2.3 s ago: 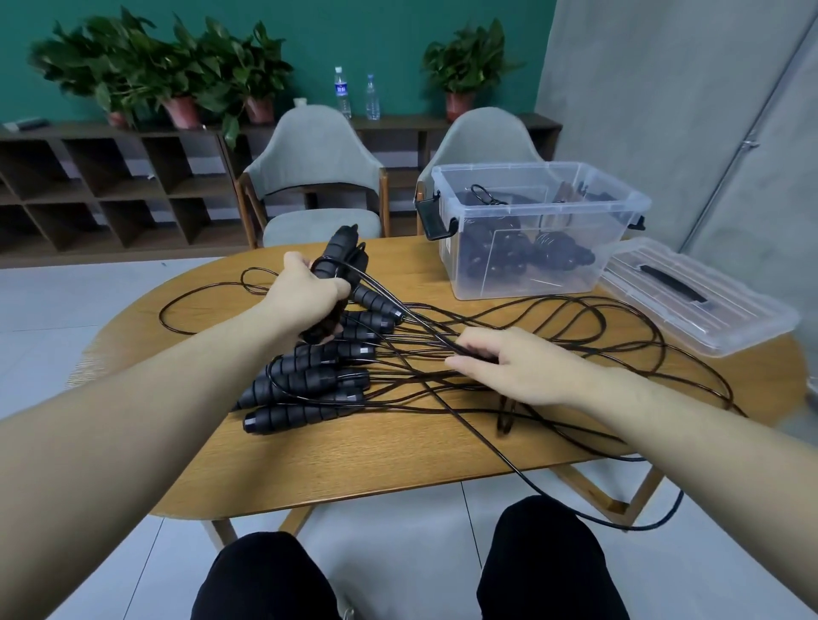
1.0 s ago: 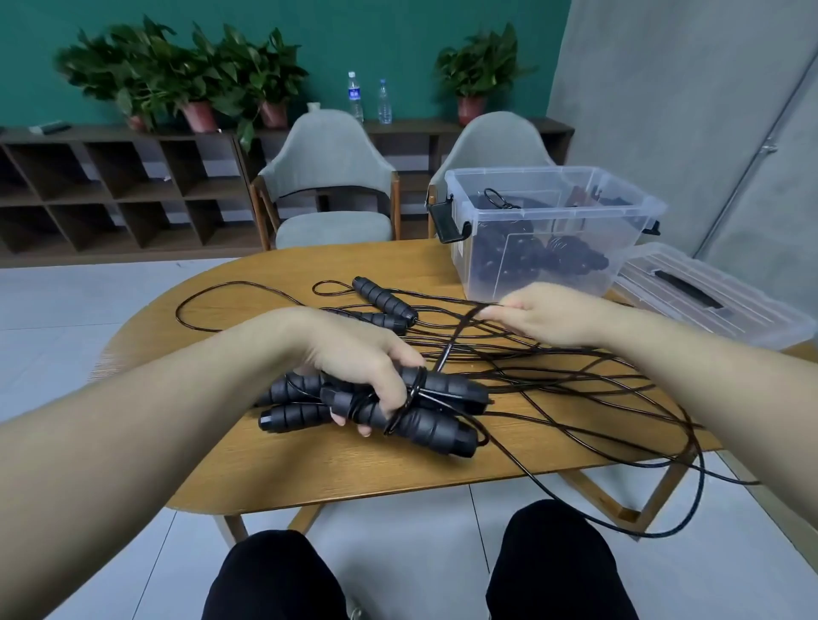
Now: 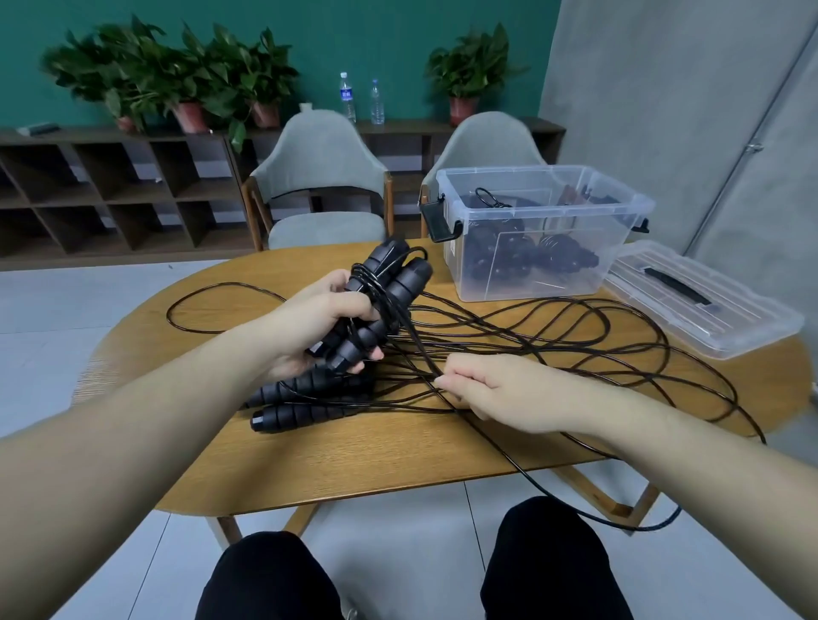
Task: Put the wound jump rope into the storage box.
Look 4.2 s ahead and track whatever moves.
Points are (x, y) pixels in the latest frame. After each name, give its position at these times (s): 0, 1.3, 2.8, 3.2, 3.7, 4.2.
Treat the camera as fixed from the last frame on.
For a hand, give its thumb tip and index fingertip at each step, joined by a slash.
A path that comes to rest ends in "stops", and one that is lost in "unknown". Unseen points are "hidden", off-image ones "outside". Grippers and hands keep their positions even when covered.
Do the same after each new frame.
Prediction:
black jump rope with foam handles: (376, 304) (386, 348) (403, 408) (379, 333) (388, 323) (396, 350)
left hand: (377, 322)/(370, 296) (372, 365)/(372, 334) (394, 448)/(410, 388) (392, 362)/(386, 304) (409, 336)/(391, 311) (411, 341)/(419, 322)
right hand: (437, 375)/(459, 399) (421, 320)/(436, 351) (425, 389)/(460, 380) (418, 326)/(437, 357) (430, 347)/(434, 374) (433, 391)/(448, 403)

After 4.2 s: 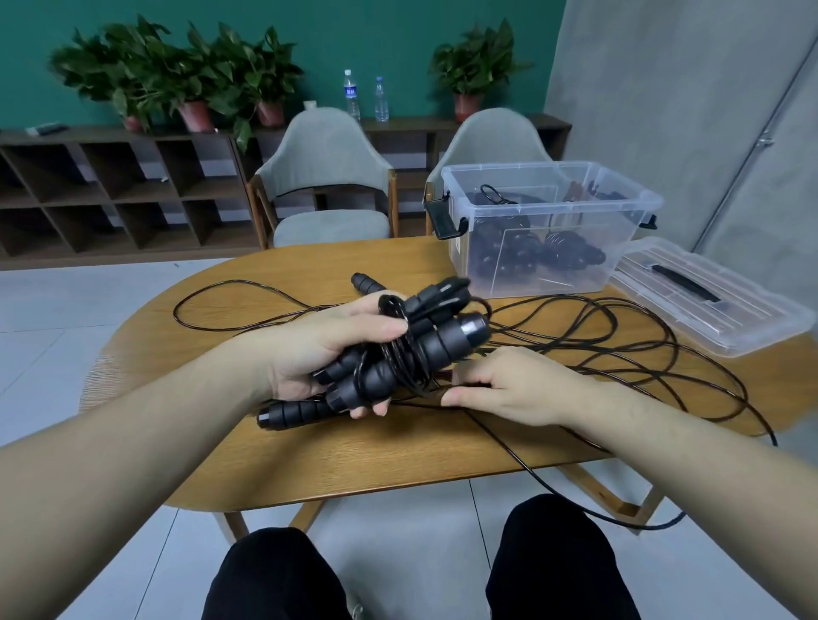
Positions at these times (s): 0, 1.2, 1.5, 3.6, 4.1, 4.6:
black jump rope with foam handles: (403, 348) (394, 333) (399, 336) hidden (431, 384) (427, 381)
left hand: (418, 339)/(426, 320) (427, 320)/(393, 303) (414, 296)/(402, 312) unknown
right hand: (440, 388)/(455, 400) (444, 335)/(443, 343) (438, 360)/(444, 364) unknown

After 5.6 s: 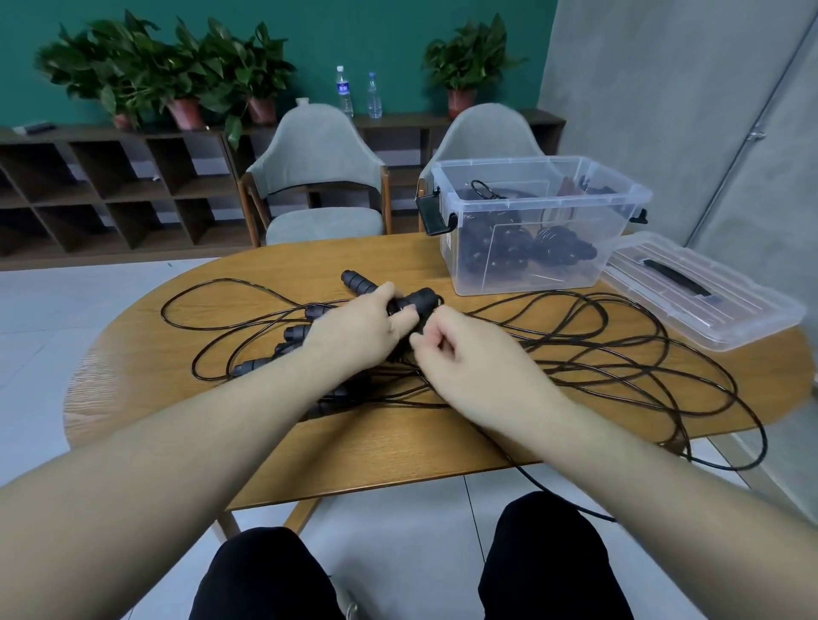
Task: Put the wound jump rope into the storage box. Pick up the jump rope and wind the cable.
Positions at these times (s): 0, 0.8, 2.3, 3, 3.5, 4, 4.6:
black jump rope with foam handles: (401, 325) (410, 309) (549, 162) (533, 204) (533, 211) stops
black jump rope with foam handles: (355, 291) (355, 291) (355, 291) (355, 291) (355, 291) (355, 291) (372, 302)
left hand: (415, 306)/(402, 304) (439, 283)/(423, 297) (471, 160)/(477, 161) (457, 181)/(463, 182) (402, 249)/(404, 254) (343, 315)/(351, 312) (368, 304)/(375, 282)
right hand: (410, 335)/(434, 356) (402, 348)/(408, 338) (530, 143)/(538, 155) (519, 174)/(537, 173) (438, 222)/(428, 219) (398, 296)/(387, 278) (384, 330)/(392, 304)

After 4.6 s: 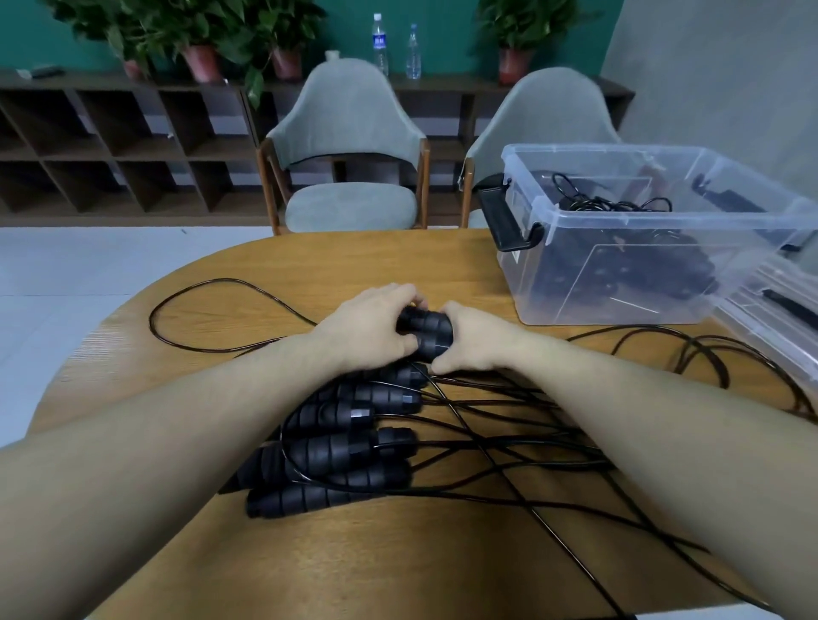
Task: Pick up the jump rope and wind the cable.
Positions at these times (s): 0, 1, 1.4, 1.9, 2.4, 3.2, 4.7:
black jump rope with foam handles: (417, 332) (457, 374) (501, 427) (485, 379) (378, 350) (511, 496) (459, 476)
left hand: (414, 339)/(424, 307) (509, 411)/(484, 347) (571, 472)/(517, 437) (628, 349)/(519, 354) (435, 360)/(446, 353) (470, 517)/(488, 407) (411, 499)/(445, 384)
right hand: (430, 370)/(441, 332) (542, 319)/(563, 320) (593, 316)/(601, 346) (560, 391)/(536, 420) (518, 512)/(553, 552) (557, 399)/(648, 439) (498, 466)/(555, 484)

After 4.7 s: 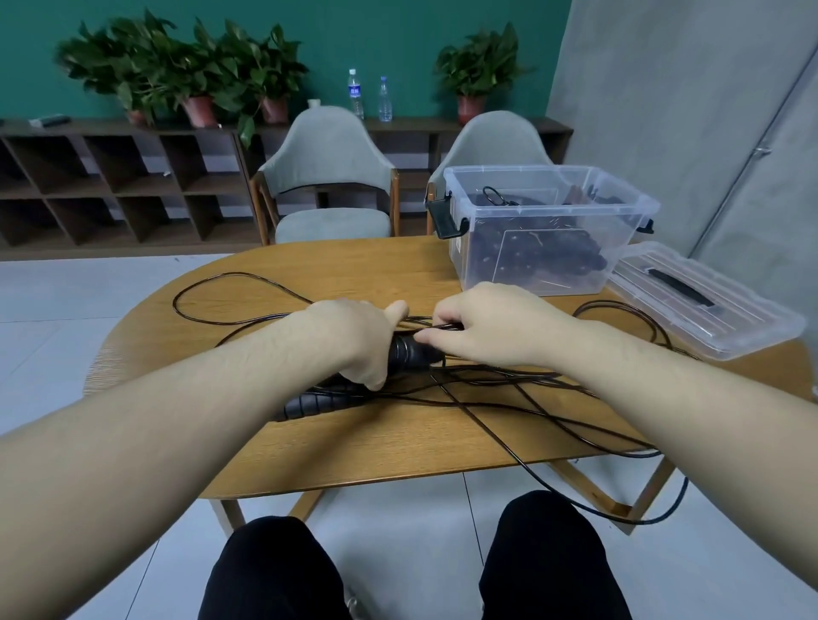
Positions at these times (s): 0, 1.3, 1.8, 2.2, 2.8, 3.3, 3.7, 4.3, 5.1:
black jump rope with foam handles: (399, 354) (417, 365) (371, 297) (418, 304) (419, 401) (390, 302) (412, 306) (427, 384) (419, 318)
left hand: (371, 376)/(394, 313) (382, 368)/(399, 322) (377, 320)/(363, 281) (428, 346)/(433, 299) (429, 453)/(423, 385) (430, 319)/(391, 287) (443, 316)/(424, 296) (435, 404)/(438, 373) (441, 337)/(431, 294)
right hand: (415, 331)/(451, 345) (433, 326)/(460, 326) (436, 323)/(446, 346) (440, 359)/(450, 385) (441, 359)/(478, 347) (446, 300)/(453, 325) (453, 341)/(452, 365) (469, 411)/(479, 406) (449, 316)/(447, 324)

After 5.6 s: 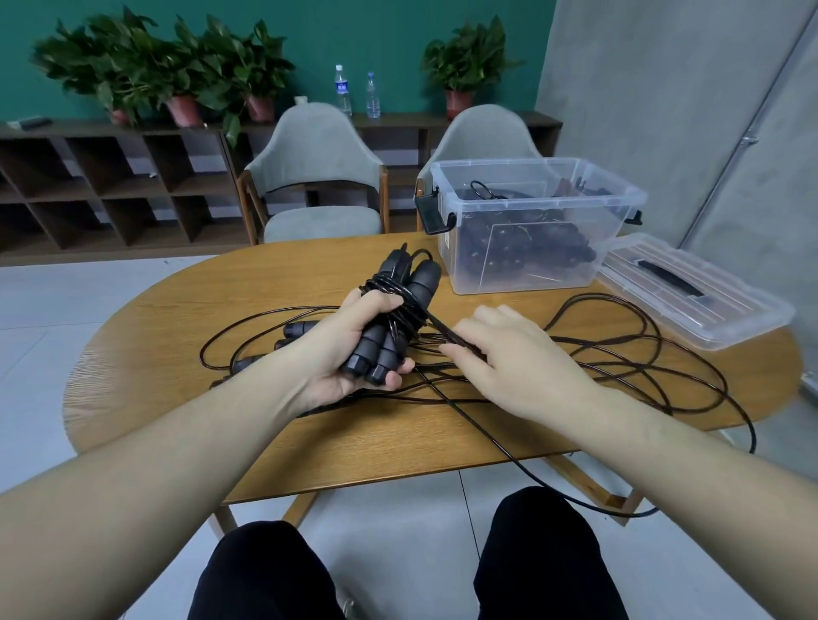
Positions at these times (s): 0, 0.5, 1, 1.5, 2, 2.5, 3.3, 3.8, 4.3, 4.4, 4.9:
black jump rope with foam handles: (394, 313) (422, 348) (415, 311) (428, 329) (432, 357) (438, 364) (439, 366) (442, 365) (446, 366) (442, 367) (427, 389)
left hand: (410, 304)/(402, 310) (444, 322)/(436, 328) (407, 270)/(441, 300) (421, 298)/(469, 322) (446, 326)/(472, 354) (448, 351)/(447, 347) (458, 350)/(450, 348) (450, 355)/(451, 344) (453, 328)/(456, 346) (453, 334)/(454, 347) (456, 371)/(445, 367)
right hand: (442, 345)/(459, 356) (468, 353)/(466, 345) (471, 360)/(496, 363) (474, 364)/(451, 355) (471, 368)/(460, 374) (474, 361)/(455, 365) (478, 352)/(475, 318) (491, 329)/(496, 339) (492, 345)/(495, 363) (487, 353)/(491, 367) (484, 361)/(503, 375)

